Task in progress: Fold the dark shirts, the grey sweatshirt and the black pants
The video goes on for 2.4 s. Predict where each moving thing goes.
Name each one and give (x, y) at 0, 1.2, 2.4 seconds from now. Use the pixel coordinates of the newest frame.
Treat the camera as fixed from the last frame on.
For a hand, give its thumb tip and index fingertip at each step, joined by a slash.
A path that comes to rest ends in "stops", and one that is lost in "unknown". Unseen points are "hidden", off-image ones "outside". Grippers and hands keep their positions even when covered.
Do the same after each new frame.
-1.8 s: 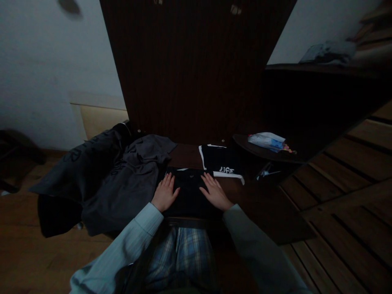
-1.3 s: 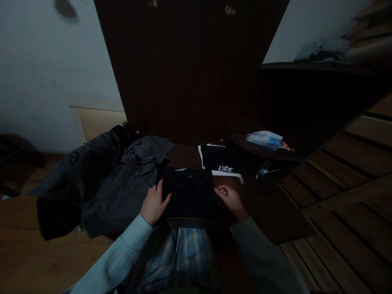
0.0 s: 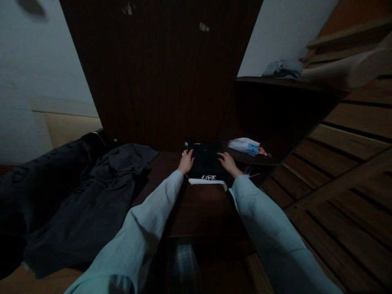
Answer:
left hand: (193, 158)/(193, 150) (139, 180)/(132, 169) unknown
right hand: (219, 159)/(216, 155) (180, 175)/(176, 170) (117, 188)/(115, 188)

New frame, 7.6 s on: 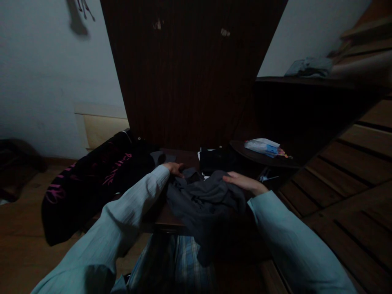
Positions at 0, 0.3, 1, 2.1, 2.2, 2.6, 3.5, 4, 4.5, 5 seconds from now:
grey sweatshirt: (205, 203) (204, 200) (193, 190) (188, 197) (187, 196) (201, 193) (193, 199) (186, 203) (186, 207) (190, 200)
right hand: (221, 178)/(217, 183) (228, 172)/(225, 173) (230, 157)/(228, 155) (182, 170)/(181, 164) (185, 169)/(183, 162) (229, 149)/(223, 148) (225, 168)/(221, 166) (209, 167)/(215, 162) (220, 164)/(218, 162) (228, 153)/(226, 152)

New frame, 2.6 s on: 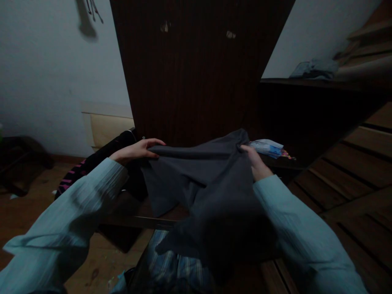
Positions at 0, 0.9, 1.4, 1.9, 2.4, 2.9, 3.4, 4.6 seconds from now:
grey sweatshirt: (205, 192) (197, 197) (190, 201) (189, 205) (194, 199) (189, 200) (189, 202) (191, 206)
left hand: (162, 157)/(167, 145) (157, 158)/(156, 158) (142, 150)/(140, 152) (139, 163)/(141, 163) (152, 154)/(152, 151) (152, 190)/(143, 198) (145, 181)/(143, 185) (156, 154)/(158, 151)
right hand: (233, 149)/(226, 148) (228, 168)/(224, 166) (212, 167)/(218, 162) (223, 164)/(222, 162) (232, 154)/(229, 152) (220, 201)/(226, 200) (230, 187)/(232, 192) (270, 173)/(265, 172)

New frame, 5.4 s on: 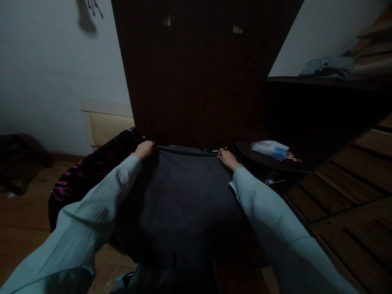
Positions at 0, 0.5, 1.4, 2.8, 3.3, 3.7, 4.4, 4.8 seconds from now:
grey sweatshirt: (187, 204) (184, 199) (187, 204) (182, 208) (182, 208) (182, 208) (178, 209) (179, 210)
left hand: (154, 148)/(155, 148) (145, 136)/(140, 137) (150, 149)/(152, 147) (181, 167)/(179, 161) (181, 171)/(180, 165) (118, 179)/(112, 190) (111, 170)/(105, 167) (110, 171)/(116, 168)
right hand: (218, 157)/(218, 155) (226, 146)/(228, 150) (224, 156)/(220, 155) (185, 166)/(186, 161) (183, 170)/(187, 164) stops

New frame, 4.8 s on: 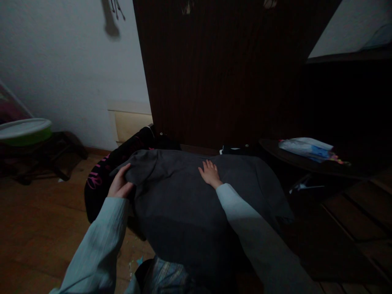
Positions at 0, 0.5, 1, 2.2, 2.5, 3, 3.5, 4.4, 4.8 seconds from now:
left hand: (132, 165)/(137, 163) (156, 188)/(163, 177) (144, 192)/(149, 189) (140, 191)/(143, 186) (140, 190)/(145, 185) (148, 191)/(152, 183) (153, 192)/(158, 183) (169, 207)/(173, 196) (178, 162)/(172, 157)
right hand: (199, 168)/(203, 162) (199, 168)/(203, 162) (200, 169)/(202, 162) (190, 170)/(195, 171) (192, 170)/(196, 169) (189, 170)/(195, 171) (189, 170)/(190, 170) stops

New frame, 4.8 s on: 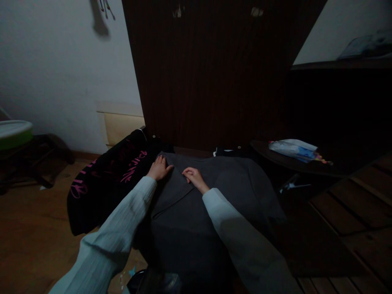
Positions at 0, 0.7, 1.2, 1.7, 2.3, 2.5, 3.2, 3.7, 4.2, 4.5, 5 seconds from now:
left hand: (171, 165)/(166, 160) (162, 163)/(164, 157) (161, 161)/(163, 157) (161, 161)/(161, 155) (161, 160)/(161, 155) (161, 160)/(161, 155) (161, 160)/(161, 155) (161, 160)/(162, 155) (178, 160)/(177, 156) (222, 165)/(218, 158) (228, 167)/(238, 163)
right hand: (183, 173)/(183, 175) (183, 175)/(182, 176) (183, 175)/(180, 176) (272, 204)/(272, 207) (284, 212)/(281, 207) (277, 203)/(286, 197) (274, 218)/(272, 216) (263, 200)/(262, 193) (236, 222)/(233, 223) (238, 224)/(237, 220) (244, 213)/(236, 210)

